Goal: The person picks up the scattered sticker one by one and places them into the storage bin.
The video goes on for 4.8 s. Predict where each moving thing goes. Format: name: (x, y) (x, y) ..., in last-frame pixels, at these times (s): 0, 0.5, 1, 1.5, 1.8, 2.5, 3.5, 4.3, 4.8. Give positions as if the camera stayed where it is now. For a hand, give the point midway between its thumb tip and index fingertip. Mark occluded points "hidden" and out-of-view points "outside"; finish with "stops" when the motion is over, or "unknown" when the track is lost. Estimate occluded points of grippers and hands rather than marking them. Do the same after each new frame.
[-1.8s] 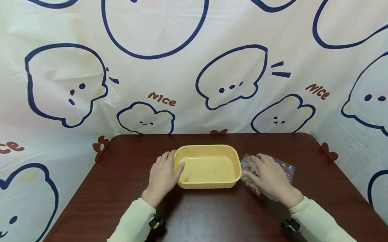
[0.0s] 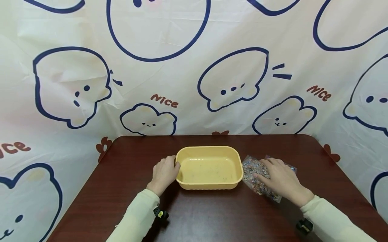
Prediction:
transparent sticker sheet: hidden hidden (268, 178) (270, 177) (270, 177) (270, 177) (270, 176) (272, 172) (270, 168)
right hand: (253, 168) (258, 172) (264, 174) (267, 173) (271, 170) (277, 176) (275, 171) (274, 166) (274, 162)

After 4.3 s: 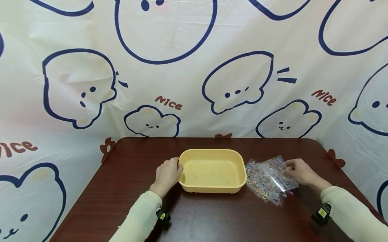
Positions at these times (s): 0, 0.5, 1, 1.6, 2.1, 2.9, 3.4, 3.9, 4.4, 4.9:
transparent sticker sheet: (276, 176) (274, 171) (273, 163) (261, 160) (247, 161) (231, 164) (226, 166) (222, 168) (220, 172) (217, 174)
right hand: (277, 169) (278, 165) (278, 157) (265, 155) (252, 156) (236, 158) (229, 159) (224, 161) (225, 167) (223, 170)

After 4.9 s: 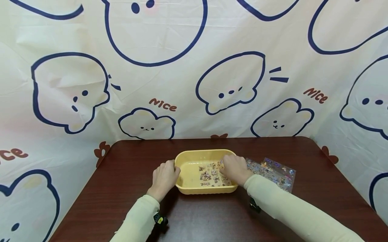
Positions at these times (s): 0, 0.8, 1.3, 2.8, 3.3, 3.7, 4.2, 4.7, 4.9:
right hand: (219, 170) (219, 171) (219, 166) (240, 164) (252, 166) (257, 168) (259, 173) (261, 175) (263, 176)

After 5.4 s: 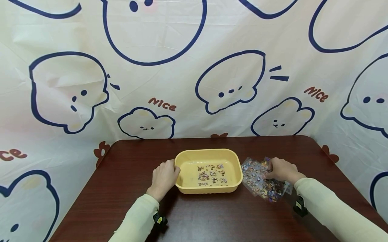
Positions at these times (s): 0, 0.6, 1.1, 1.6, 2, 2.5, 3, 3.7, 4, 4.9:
transparent sticker sheet: (271, 179) (271, 180) (270, 180) (270, 179) (270, 178) (270, 177) (270, 174) (269, 168) (268, 165) (258, 160)
right hand: (264, 175) (265, 175) (262, 176) (266, 174) (265, 171) (268, 169) (268, 164) (272, 160) (272, 158) (263, 156)

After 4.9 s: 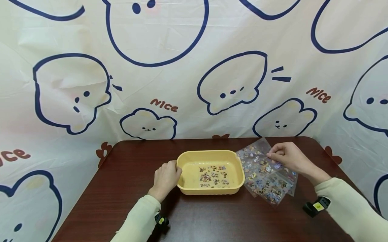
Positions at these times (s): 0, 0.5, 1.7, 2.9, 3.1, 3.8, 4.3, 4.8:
transparent sticker sheet: (260, 161) (250, 161) (229, 166) (219, 170) (218, 170) (213, 173) (211, 175) (208, 176)
right hand: (265, 157) (256, 157) (238, 160) (223, 165) (221, 167) (218, 171) stops

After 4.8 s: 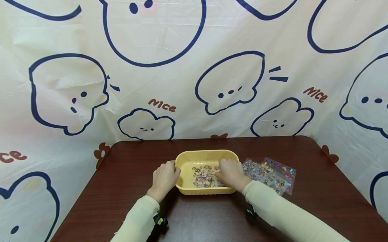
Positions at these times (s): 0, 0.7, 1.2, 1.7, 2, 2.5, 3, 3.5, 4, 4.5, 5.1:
right hand: (215, 173) (212, 173) (211, 168) (213, 164) (217, 164) (224, 164) (232, 164) (240, 166) (246, 166) (253, 169) (260, 176)

